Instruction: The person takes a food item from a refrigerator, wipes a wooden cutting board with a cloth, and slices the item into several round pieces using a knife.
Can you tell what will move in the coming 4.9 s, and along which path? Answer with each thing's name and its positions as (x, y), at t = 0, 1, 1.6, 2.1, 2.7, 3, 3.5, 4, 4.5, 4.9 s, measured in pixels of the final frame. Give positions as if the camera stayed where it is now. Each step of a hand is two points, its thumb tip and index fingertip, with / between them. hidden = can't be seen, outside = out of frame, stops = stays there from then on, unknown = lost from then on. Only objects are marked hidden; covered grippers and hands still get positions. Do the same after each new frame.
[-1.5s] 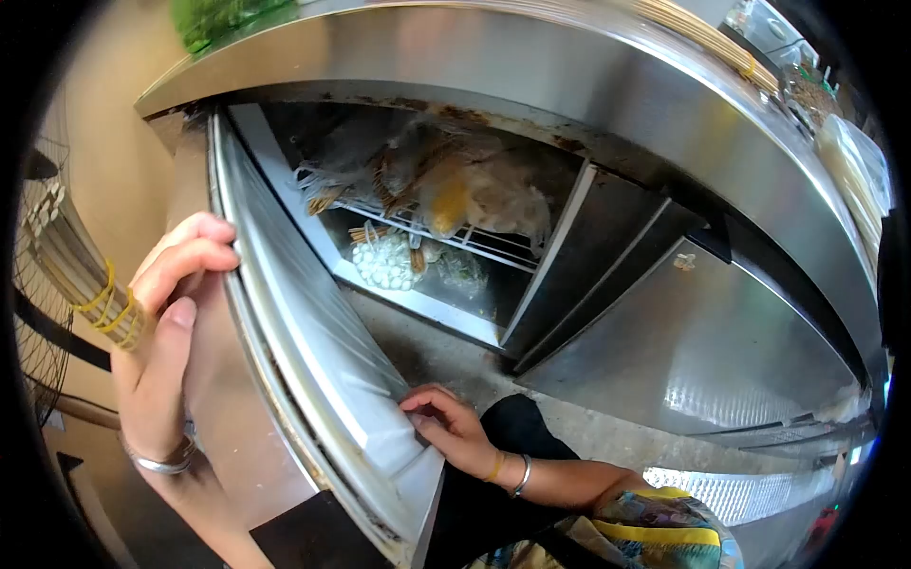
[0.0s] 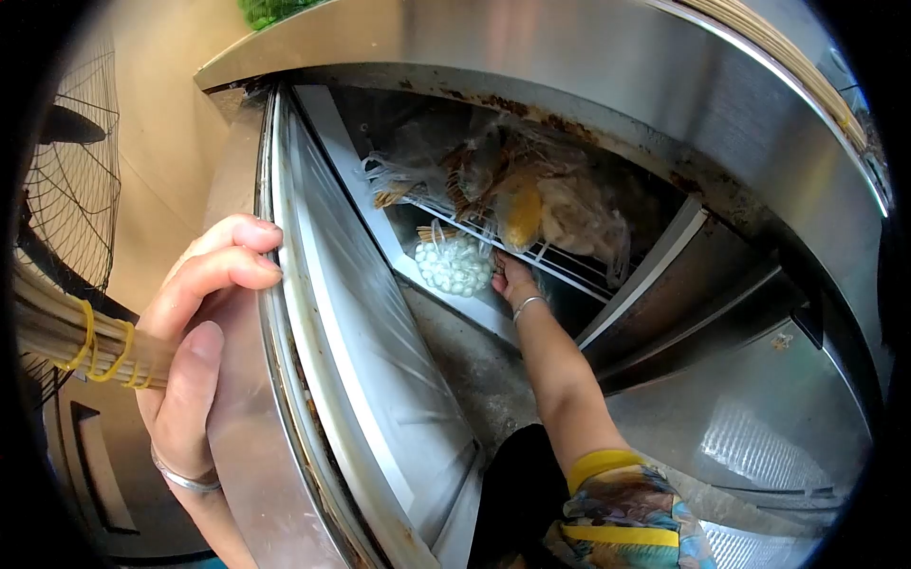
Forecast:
stainless steel refrigerator door: (349, 370) (331, 323) (330, 365) (348, 418) (323, 467) (335, 439) (340, 435) (384, 395) (372, 434) (383, 399)
small rubber-banded bundle of bamboo skewers: (93, 341) (97, 348) (95, 345) (138, 336) (171, 313) (176, 287) (142, 307) (138, 299) (115, 324) (99, 364)
left hand: (203, 341)/(263, 281) (188, 330)/(259, 280) (187, 343)/(255, 288) (213, 350)/(247, 299) (201, 356)/(229, 314) (210, 341)/(244, 308) (225, 338)/(269, 292) (221, 306)/(267, 261) (209, 345)/(259, 290) (188, 346)/(252, 280)
right hand: (499, 247)/(493, 254) (497, 271)/(493, 272) (511, 299)/(507, 299) (519, 466)/(498, 452) unknown

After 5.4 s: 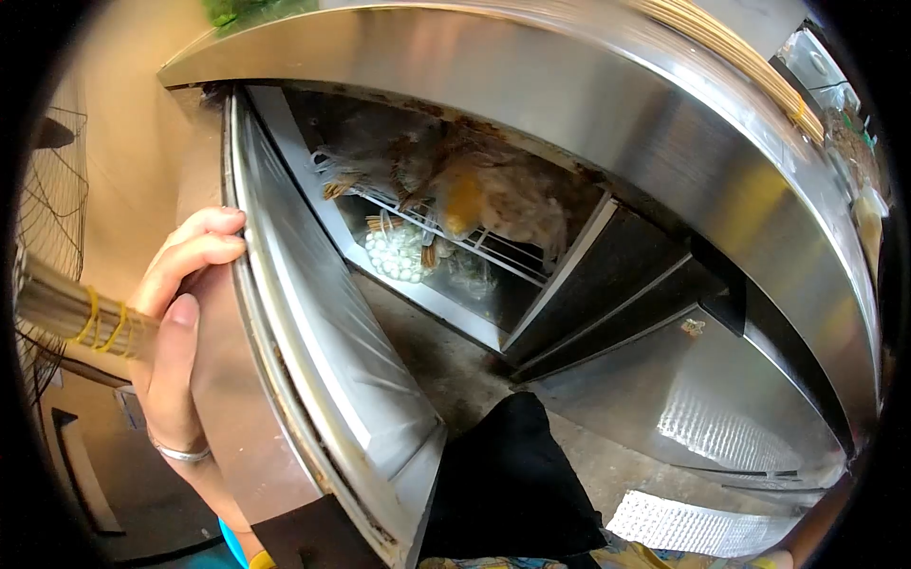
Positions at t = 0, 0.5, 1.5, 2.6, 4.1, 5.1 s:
stainless steel refrigerator door: (313, 349) (281, 355) (294, 343) (244, 363) (284, 194) hidden
small rubber-banded bundle of bamboo skewers: (93, 317) (129, 287) (113, 301) (171, 284) (170, 371) hidden
left hand: (175, 309)/(224, 250) (178, 315)/(221, 264) (166, 319)/(221, 261) (160, 318)/(213, 269) (204, 245)/(252, 234) unknown

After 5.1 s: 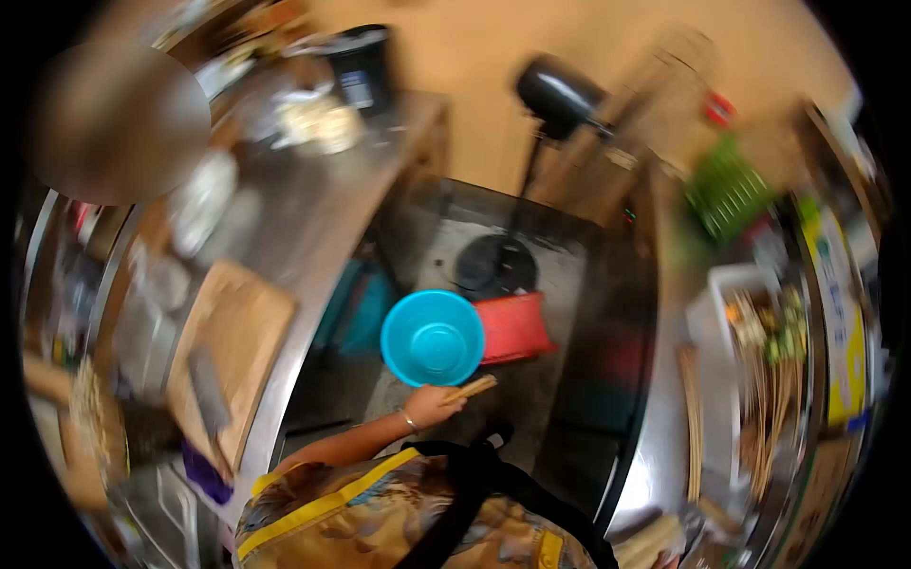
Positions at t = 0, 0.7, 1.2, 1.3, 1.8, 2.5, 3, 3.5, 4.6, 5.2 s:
small rubber-banded bundle of bamboo skewers: (458, 394) (275, 457) (235, 500) (242, 508) (192, 396) (319, 178) stops
clear plastic bag of pale yellow food rolls: (648, 543) (334, 297) (267, 238) stops
cleaver with wooden handle: hidden (225, 387) (225, 387) (225, 387) (225, 387) (241, 429) (252, 568) outside outside hidden
purple cloth: (206, 472) (206, 472) (206, 472) (206, 472) (206, 472) (206, 472) (207, 473) outside outside (196, 558)
left hand: (465, 401)/(460, 399) (251, 455)/(255, 458) (203, 477)/(211, 480) (208, 487)/(218, 491) (125, 386)/(129, 377) (249, 483)/(245, 485) outside outside outside outside
right hand: (666, 548)/(670, 550) (299, 276)/(296, 268) (238, 247)/(230, 236) (222, 318)/(215, 311) (186, 383)/(191, 381) (240, 242)/(234, 233) (203, 487)/(192, 485) outside unknown

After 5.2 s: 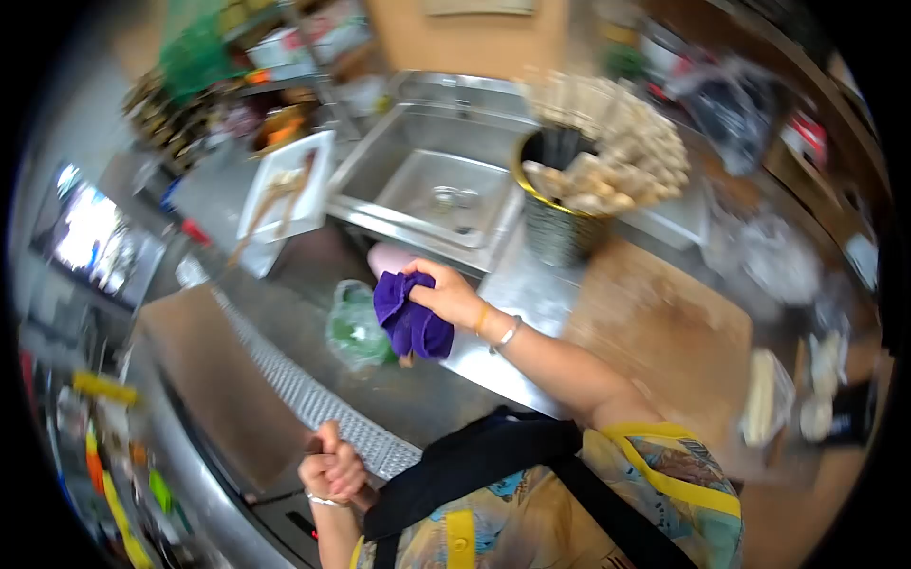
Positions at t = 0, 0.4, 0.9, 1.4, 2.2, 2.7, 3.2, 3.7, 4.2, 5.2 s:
cleaver with wooden handle: (235, 391) (354, 348) (512, 326) (623, 338) (603, 310) (599, 309) (497, 346) (472, 347) (587, 336) (748, 360)
purple cloth: (411, 316) (676, 347) (701, 417) (720, 362) (635, 321) (708, 404) (609, 393) (593, 381) (721, 398) (803, 356)
left hand: (329, 458)/(323, 451) (398, 416)/(389, 412) (482, 412)/(482, 408) (585, 388)/(590, 381) (581, 372)/(579, 371) (581, 373)/(578, 372) (487, 403)/(483, 398) (441, 408)/(441, 402) (529, 385)/(534, 378) (719, 385)/(727, 369)
right hand: (413, 296)/(405, 279) (661, 342)/(678, 327) (694, 419)/(704, 404) (729, 357)/(732, 350) (635, 332)/(634, 327) (714, 394)/(718, 376) (606, 411)/(602, 400) (580, 384)/(575, 375) (759, 384)/(768, 372) (778, 421)/(782, 419)

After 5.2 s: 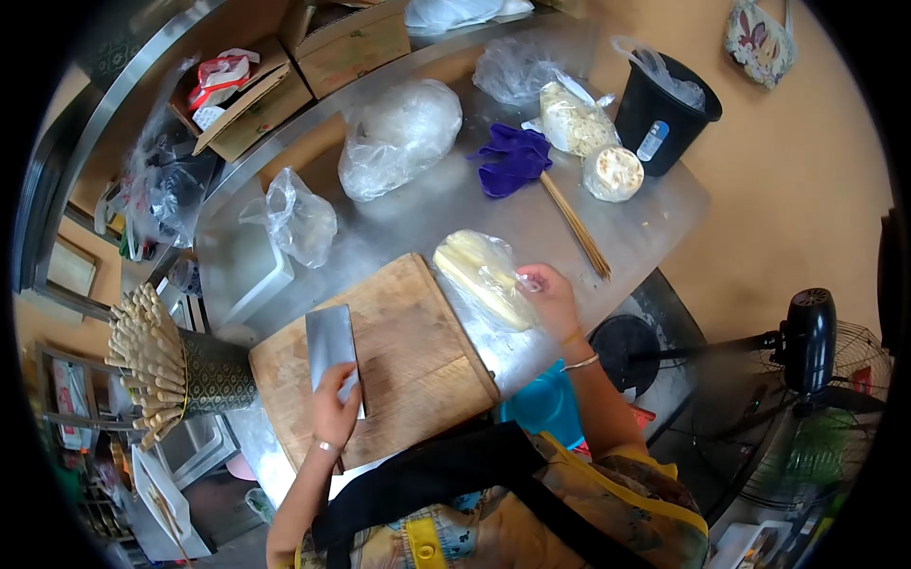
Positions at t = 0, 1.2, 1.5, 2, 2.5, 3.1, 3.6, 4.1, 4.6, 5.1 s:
clear plastic bag of pale yellow food rolls: (485, 279) (504, 275) (508, 275) (498, 273) (496, 271) (495, 268) (501, 272) (503, 274) stops
left hand: (357, 389)/(352, 366) (518, 264)/(522, 254) (521, 263)/(523, 256) (511, 264)/(508, 263) (510, 268)/(508, 262) (501, 259)/(502, 258) (472, 224)/(473, 220) (477, 246)/(478, 249) (483, 245)/(484, 240) (501, 248)/(497, 245)
right hand: (514, 286)/(517, 278) (528, 268)/(530, 264) (536, 266)/(537, 261) (524, 267)/(529, 265) (520, 270)/(524, 266) (513, 276)/(515, 275) (521, 253)/(525, 248) (535, 253)/(533, 249) (514, 253)/(515, 251) (518, 259)/(519, 258)

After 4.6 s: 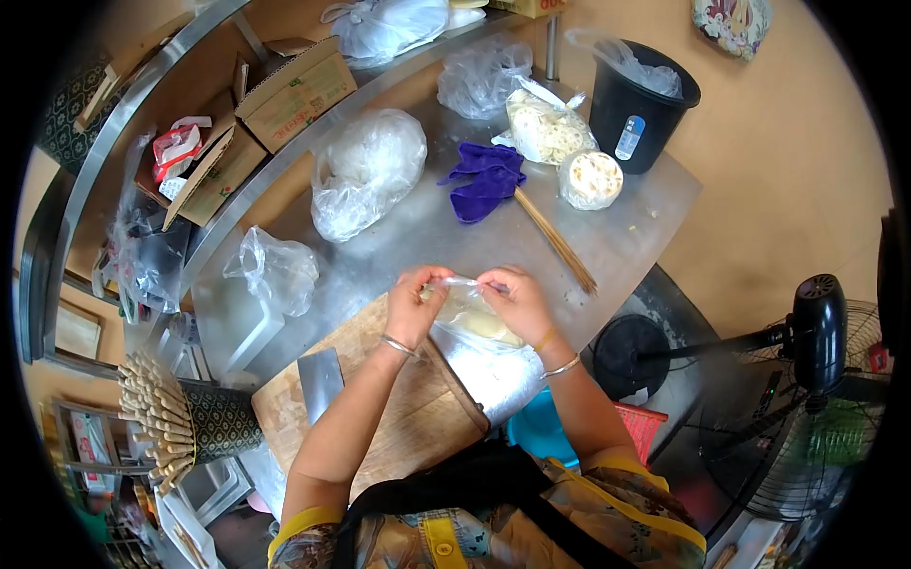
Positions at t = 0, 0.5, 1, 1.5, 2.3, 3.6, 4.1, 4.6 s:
clear plastic bag of pale yellow food rolls: (473, 312) (476, 316) (473, 315) (474, 313) (473, 313) (454, 314) (465, 319) (474, 309)
left hand: (447, 286)/(448, 279) (465, 287)/(461, 283) (474, 307)/(472, 302) (459, 292)/(459, 294) (454, 284)/(454, 290) (408, 334)/(407, 312) (452, 329)/(433, 317) (419, 297)/(420, 292)
right hand: (478, 291)/(480, 288) (485, 296)/(486, 294) (481, 304)/(474, 296) (486, 299)/(490, 285) (475, 323)/(481, 326) (446, 305)/(455, 285) (455, 310)/(463, 291) (460, 296)/(461, 276)

